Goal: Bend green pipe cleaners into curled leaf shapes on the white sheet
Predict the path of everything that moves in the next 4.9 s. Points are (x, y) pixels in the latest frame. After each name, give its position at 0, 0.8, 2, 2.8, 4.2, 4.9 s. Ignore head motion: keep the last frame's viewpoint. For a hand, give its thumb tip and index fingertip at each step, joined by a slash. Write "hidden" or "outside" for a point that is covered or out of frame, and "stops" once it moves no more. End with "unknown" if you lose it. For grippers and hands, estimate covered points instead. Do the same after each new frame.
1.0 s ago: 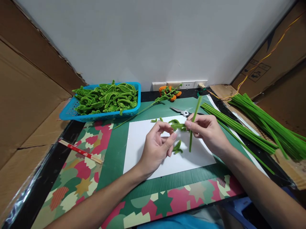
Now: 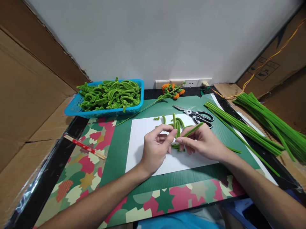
green pipe cleaner leaf with long ends: (180, 132) (181, 132) (173, 129) (171, 130) (172, 129) (175, 130)
left hand: (180, 133)/(175, 134) (182, 134)/(182, 138) (177, 130)/(177, 139) (175, 130)/(175, 134) (178, 130)/(177, 134) (182, 135)/(179, 140)
right hand: (175, 142)/(179, 148) (182, 132)/(186, 132) (185, 131)/(175, 135) (177, 135)/(179, 132) (178, 135)/(177, 131) (179, 133)/(181, 135)

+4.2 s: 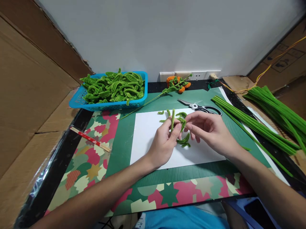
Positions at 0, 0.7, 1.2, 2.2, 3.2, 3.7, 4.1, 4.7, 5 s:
green pipe cleaner leaf with long ends: (177, 123) (181, 124) (182, 127) (178, 126) (179, 123) (179, 126) (180, 128) (178, 125) (177, 126)
left hand: (183, 124)/(182, 129) (188, 129)/(184, 134) (193, 134)/(185, 140) (184, 125)/(181, 130) (187, 125)/(184, 128) (189, 128)/(183, 133) (191, 132)/(183, 135) (187, 125)/(184, 131) (185, 123)/(184, 130)
right hand: (184, 129)/(182, 125) (185, 127)/(186, 129) (199, 123)/(180, 119) (188, 129)/(186, 129) (191, 123)/(188, 126) (191, 127)/(187, 130) (191, 129)/(189, 133) (191, 125)/(187, 126) (190, 128)/(185, 124)

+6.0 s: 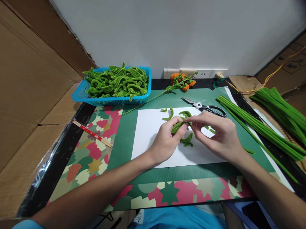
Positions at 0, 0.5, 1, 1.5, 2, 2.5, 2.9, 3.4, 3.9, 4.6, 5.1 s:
green pipe cleaner leaf with long ends: (179, 126) (178, 126) (181, 128) (184, 129) (182, 130) (183, 130) (185, 126) (180, 121) (181, 125) (186, 125) (192, 128)
left hand: (190, 124)/(187, 130) (188, 124)/(187, 129) (192, 126)/(188, 131) (194, 127)/(183, 135) (195, 130)/(191, 134) (191, 129)/(191, 130) (189, 130)/(191, 130) (185, 123)/(186, 124) (193, 125)/(193, 129) (189, 127)/(193, 127) (190, 133)/(195, 135)
right hand: (196, 128)/(183, 123) (191, 129)/(182, 120) (195, 131)/(184, 123) (195, 129)/(190, 129) (196, 131)/(195, 137) (191, 125)/(196, 140) (192, 127)/(195, 138) (194, 121)/(189, 116) (197, 128)/(189, 124) (194, 125)/(192, 127) (193, 125)/(201, 137)

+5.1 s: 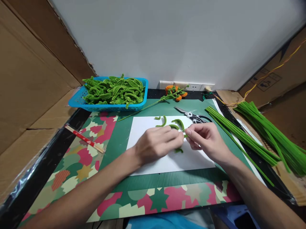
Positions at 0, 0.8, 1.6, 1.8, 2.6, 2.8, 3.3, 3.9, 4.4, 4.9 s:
green pipe cleaner leaf with long ends: (182, 135) (187, 133) (184, 130) (173, 133) (174, 131) (176, 132) (176, 128) (176, 128) (177, 127) (178, 131)
left hand: (180, 139)/(185, 141) (181, 138)/(181, 143) (177, 135)/(181, 137) (182, 133)/(182, 136) (182, 133)/(180, 135) (186, 136)/(177, 138) (174, 130)/(176, 133) (179, 132)/(167, 137) (181, 130)/(171, 135) (184, 136)/(173, 143)
right hand: (183, 132)/(190, 143) (185, 129)/(191, 143) (185, 127)/(192, 142) (187, 133)/(184, 136) (184, 129)/(188, 136) (183, 130)/(191, 138) (179, 123)/(185, 135) (180, 122)/(184, 131) (183, 122)/(185, 133) (183, 125)/(174, 122)

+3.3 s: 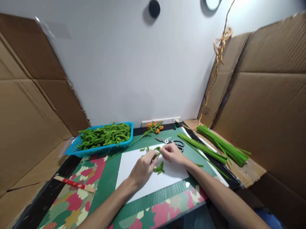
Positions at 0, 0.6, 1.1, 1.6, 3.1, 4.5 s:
left hand: (157, 157)/(159, 159) (160, 157)/(153, 164) (160, 154)/(155, 161) (163, 159)/(157, 167) (161, 155)/(159, 168) (160, 154)/(159, 166)
right hand: (158, 150)/(165, 159) (159, 149)/(165, 157) (161, 148)/(165, 158) (162, 151)/(157, 151) (164, 151)/(159, 150) (164, 153)/(160, 151)

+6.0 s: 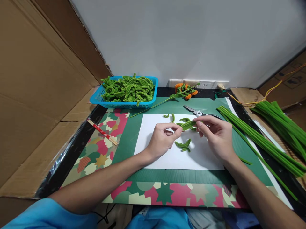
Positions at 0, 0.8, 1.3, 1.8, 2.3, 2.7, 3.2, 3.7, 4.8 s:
green pipe cleaner leaf with long ends: (188, 125) (187, 132) (204, 119) (197, 128) (185, 145) (184, 149) (183, 148) (183, 137) (186, 138)
curled green pipe cleaner leaf: (184, 144) (184, 144) (184, 145) (184, 140) (182, 133) (183, 133) (182, 133) (183, 130) (183, 130)
left hand: (184, 129)/(182, 134) (187, 134)/(185, 135) (180, 147)/(182, 145) (177, 142)/(180, 141) (177, 137)/(178, 136) (177, 137)/(178, 136) (177, 138)/(180, 132) (178, 135)/(180, 136) (182, 140)/(185, 139)
right hand: (196, 123)/(193, 122) (189, 134)/(188, 131) (202, 122)/(204, 121) (198, 131)/(199, 131) (189, 146)/(186, 146) (186, 153)/(181, 150) (187, 149)/(177, 148) (187, 139)/(182, 138) (193, 137)/(189, 139)

